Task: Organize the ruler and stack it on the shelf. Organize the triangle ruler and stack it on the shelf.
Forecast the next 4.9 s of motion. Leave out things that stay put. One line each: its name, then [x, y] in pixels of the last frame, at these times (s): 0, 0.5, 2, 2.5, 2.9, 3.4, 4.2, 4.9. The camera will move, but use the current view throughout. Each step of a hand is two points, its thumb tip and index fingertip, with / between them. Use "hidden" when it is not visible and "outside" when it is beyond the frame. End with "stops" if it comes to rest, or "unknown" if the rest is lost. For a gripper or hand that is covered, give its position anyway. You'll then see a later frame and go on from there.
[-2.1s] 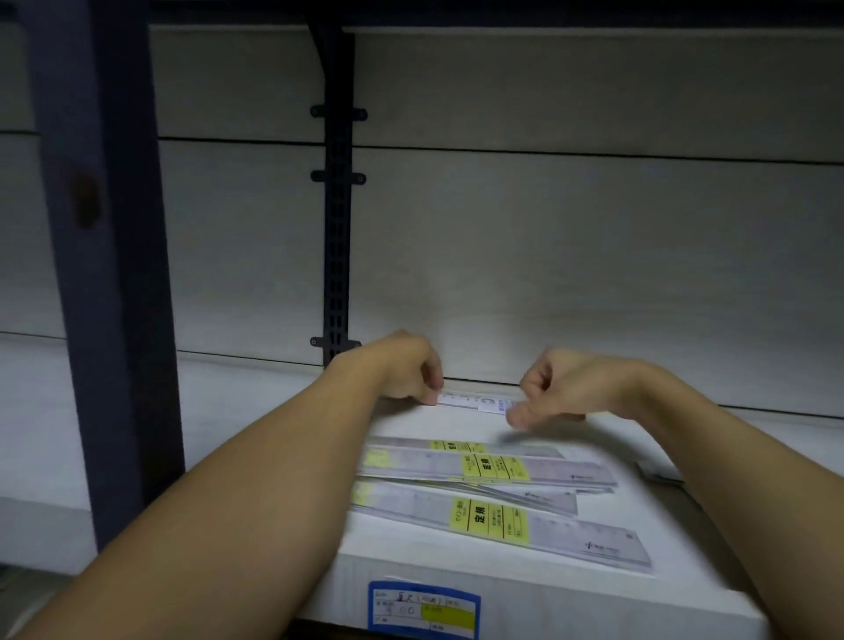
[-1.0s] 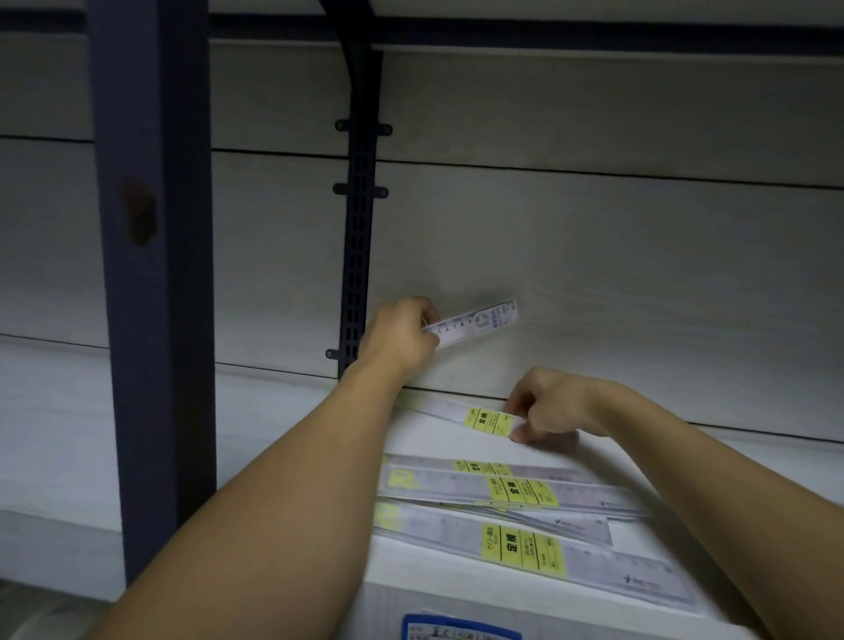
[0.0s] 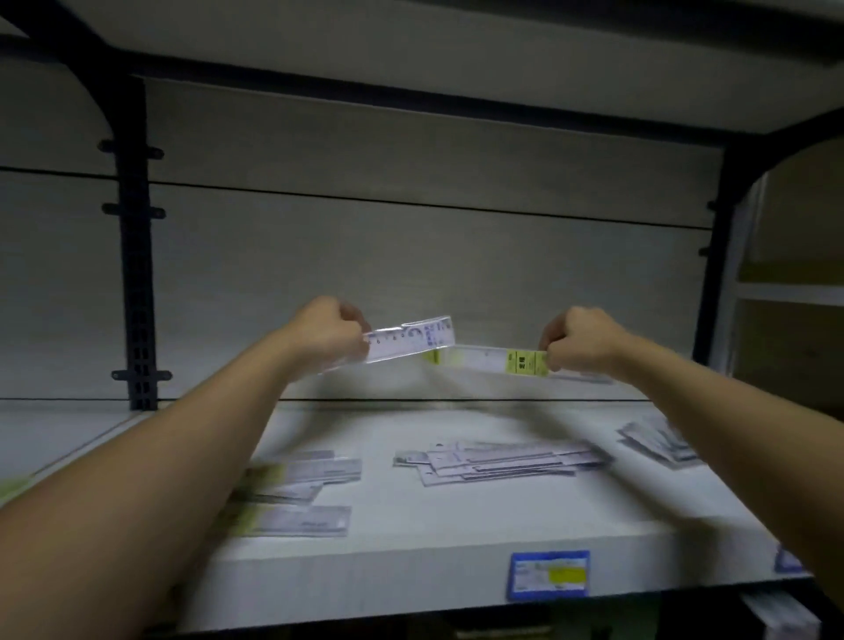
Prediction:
short white packaged ruler: [382, 346] [524, 442] hidden hidden hidden hidden hidden hidden
long clear ruler with yellow label: [522, 362] [611, 373] [226, 466] [201, 481] [201, 481] [201, 481] [201, 481] hidden
stack of packaged triangle rulers: [666, 442] [666, 442] [666, 442] [666, 442] [666, 442] [666, 442] [666, 442] [640, 446]
left hand: [356, 349]/[367, 344] [516, 441]/[506, 439] [177, 363]/[207, 367] [249, 390]/[276, 388] [429, 401]/[434, 402] [547, 405]/[539, 407] [589, 412]/[590, 412] [728, 434]/[671, 420]
right hand: [557, 359]/[541, 362] [645, 366]/[630, 373] [273, 460]/[258, 457] [279, 435]/[293, 420] [485, 412]/[490, 408] [589, 412]/[585, 403] [656, 412]/[649, 405] [695, 391]/[681, 390]

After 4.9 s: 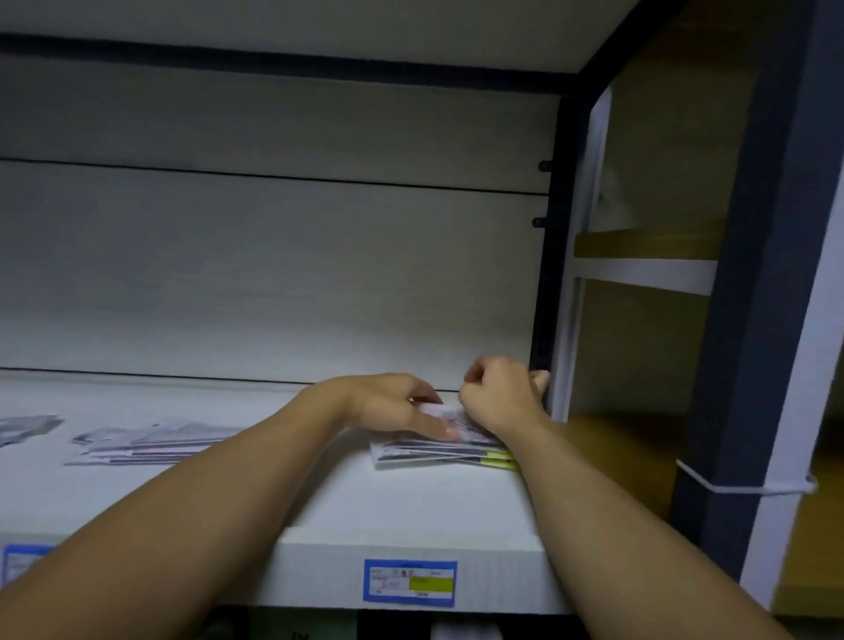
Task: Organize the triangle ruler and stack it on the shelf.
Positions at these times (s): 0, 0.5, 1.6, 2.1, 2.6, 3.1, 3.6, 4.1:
stack of packaged triangle rulers: [451, 442] [438, 439] [450, 403] [447, 400] [450, 387] [450, 399] [452, 400] [450, 407]
left hand: [458, 432]/[443, 414] [449, 447]/[440, 411] [405, 426]/[401, 388] [389, 428]/[409, 365] [399, 407]/[419, 358] [396, 412]/[419, 373] [394, 411]/[418, 352] [381, 437]/[403, 402]
right hand: [472, 382]/[468, 381] [438, 386]/[447, 414] [483, 408]/[482, 393] [487, 413]/[519, 367] [495, 394]/[513, 361] [495, 410]/[524, 368] [506, 418]/[516, 390] [502, 433]/[506, 409]

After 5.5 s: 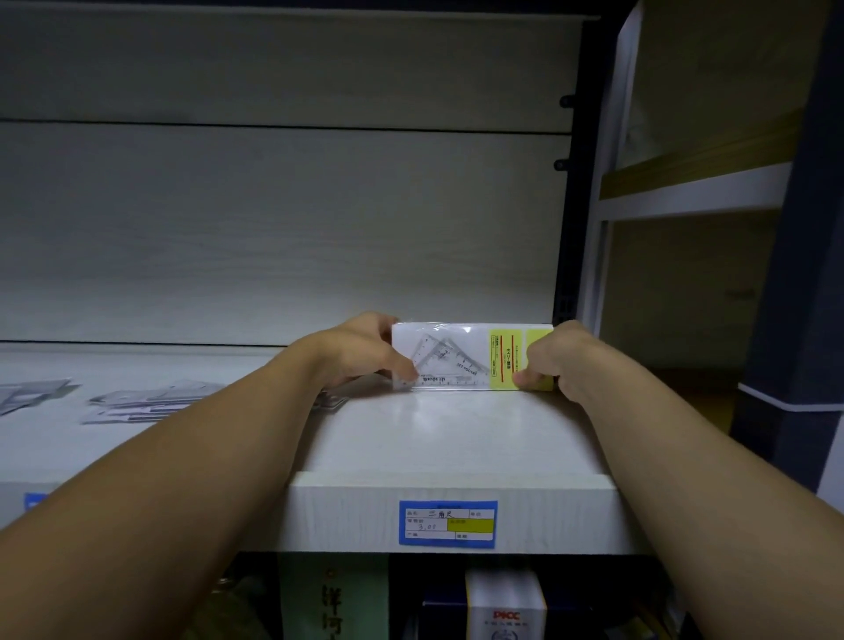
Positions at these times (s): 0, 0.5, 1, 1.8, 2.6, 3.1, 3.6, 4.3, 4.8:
stack of packaged triangle rulers: [472, 356] [471, 354] [472, 359] [470, 358] [468, 358] [467, 357] [471, 361] [470, 366] [463, 339]
left hand: [411, 381]/[421, 352] [417, 370]/[430, 337] [412, 366]/[426, 337] [408, 374]/[423, 333] [404, 365]/[420, 333] [390, 369]/[414, 339] [407, 361]/[432, 330] [437, 387]/[450, 367] [450, 356]/[445, 338]

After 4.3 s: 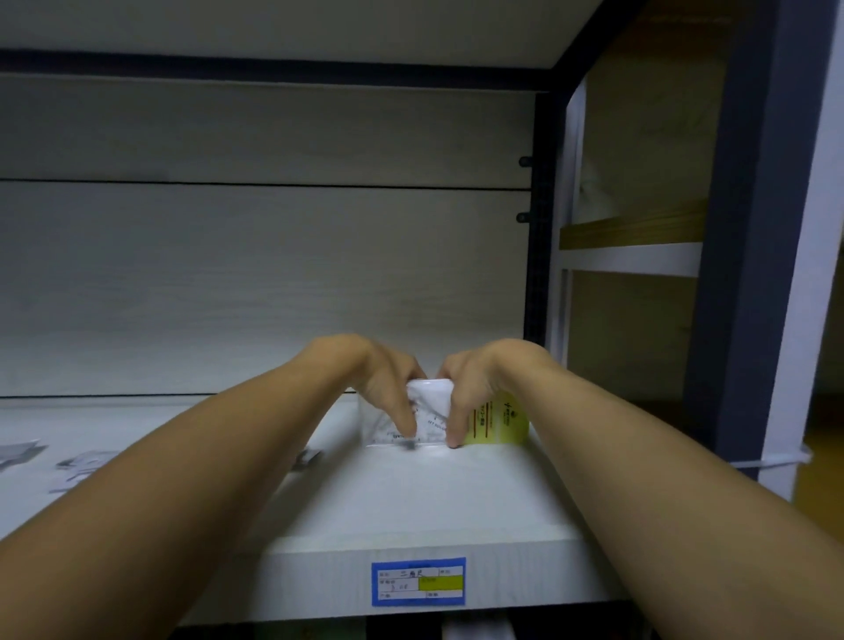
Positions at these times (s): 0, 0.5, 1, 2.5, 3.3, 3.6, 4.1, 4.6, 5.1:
stack of packaged triangle rulers: [443, 413] [434, 387] [419, 341] [426, 426] [433, 418] [447, 451] [450, 475] [460, 475] [481, 491]
left hand: [411, 436]/[424, 414] [423, 404]/[418, 385] [442, 355]/[438, 340] [386, 441]/[393, 408] [380, 425]/[404, 378] [379, 431]/[413, 409] [413, 460]/[412, 427] [400, 502]/[413, 464] [425, 507]/[432, 453]
right hand: [454, 449]/[447, 402] [453, 406]/[445, 344] [430, 363]/[421, 344] [458, 416]/[455, 394] [478, 425]/[482, 391] [507, 455]/[488, 446] [480, 433]/[468, 390] [487, 501]/[464, 456] [496, 507]/[468, 455]

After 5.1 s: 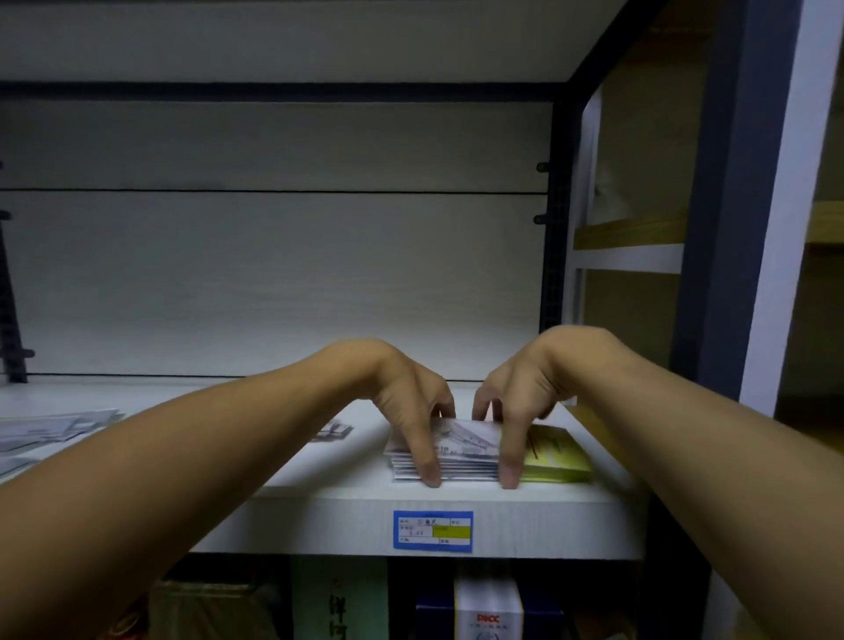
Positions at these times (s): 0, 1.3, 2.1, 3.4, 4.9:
stack of packaged triangle rulers: [485, 453] [380, 434] stops
stack of short white packaged rulers: [330, 431] [146, 425] [154, 419] [206, 334] [156, 336]
left hand: [440, 473]/[449, 432] [199, 446]/[254, 405] [207, 453]/[243, 425] [282, 341]/[294, 326] [262, 298]/[271, 298]
right hand: [502, 476]/[481, 435] [248, 447]/[273, 400] [224, 450]/[256, 429] [262, 363]/[252, 350] [197, 390]/[213, 377]

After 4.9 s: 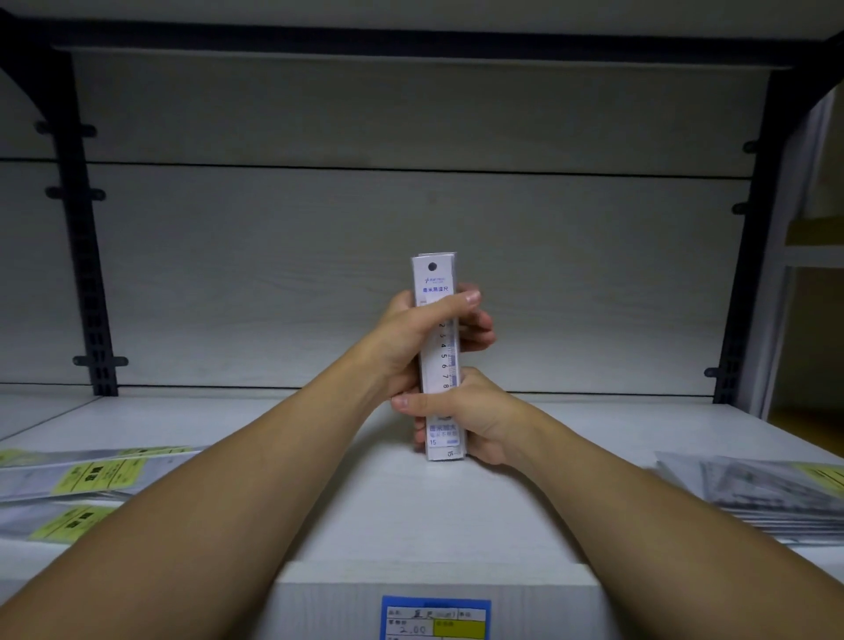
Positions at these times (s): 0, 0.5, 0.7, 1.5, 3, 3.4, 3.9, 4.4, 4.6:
stack of short white packaged rulers: [439, 356] [445, 355] [437, 360] [461, 363] [447, 426] [446, 426] [468, 475] [464, 493] [465, 499]
left hand: [477, 299]/[476, 299] [488, 309]/[474, 320] [471, 306]/[460, 318] [422, 284]/[394, 269] [419, 428]/[437, 420] [422, 428]/[434, 419] [430, 468]/[448, 460] [439, 478]/[446, 480] [439, 524]/[440, 485]
right hand: [392, 413]/[399, 396] [401, 424]/[401, 399] [401, 428]/[397, 397] [474, 389]/[487, 384] [484, 424]/[473, 413] [486, 428]/[476, 415] [527, 464]/[510, 465] [524, 478]/[508, 481] [513, 504]/[520, 491]

